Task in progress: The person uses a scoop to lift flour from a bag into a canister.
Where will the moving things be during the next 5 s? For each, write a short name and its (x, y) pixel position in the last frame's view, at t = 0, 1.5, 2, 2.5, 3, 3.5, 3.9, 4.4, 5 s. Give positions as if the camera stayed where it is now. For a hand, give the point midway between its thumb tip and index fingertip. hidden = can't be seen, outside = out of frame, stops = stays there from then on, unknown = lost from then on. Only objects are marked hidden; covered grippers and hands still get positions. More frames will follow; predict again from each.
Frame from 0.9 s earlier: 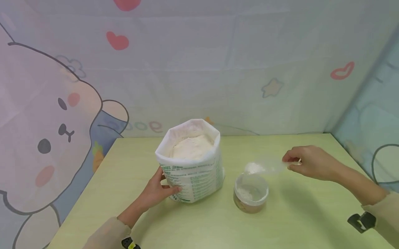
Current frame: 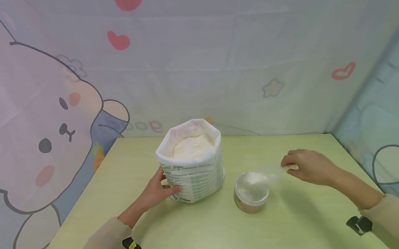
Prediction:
right hand: (278, 168) (273, 164) (272, 164) (271, 161) (272, 159) (269, 160) (270, 159) (270, 160) (273, 164)

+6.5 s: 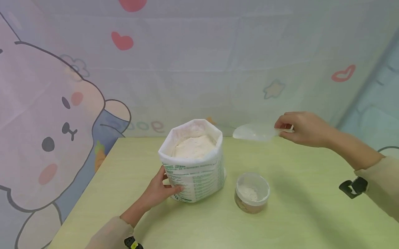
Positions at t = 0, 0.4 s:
translucent plastic scoop: (259, 132) (252, 124)
right hand: (272, 133) (265, 124)

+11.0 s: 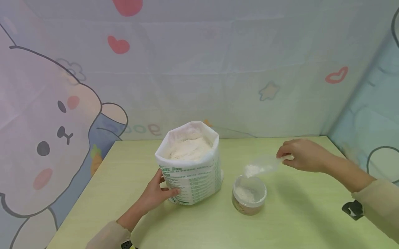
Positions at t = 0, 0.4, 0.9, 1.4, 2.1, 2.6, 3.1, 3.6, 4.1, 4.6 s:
translucent plastic scoop: (265, 165) (263, 170) (262, 175) (262, 175) (261, 173) (261, 174) (261, 174) (259, 170) (257, 158) (256, 147)
right hand: (274, 159) (273, 163) (270, 165) (270, 164) (269, 159) (270, 159) (271, 162) (269, 162) (267, 154) (266, 145)

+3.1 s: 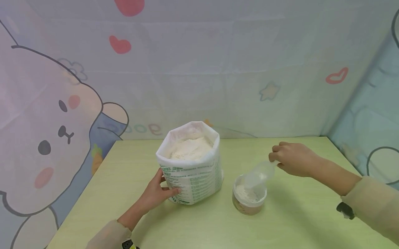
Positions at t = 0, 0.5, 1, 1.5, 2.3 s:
translucent plastic scoop: (261, 174) (259, 170) (257, 158) (256, 147) (250, 127)
right hand: (271, 162) (269, 162) (267, 154) (267, 145) (262, 126)

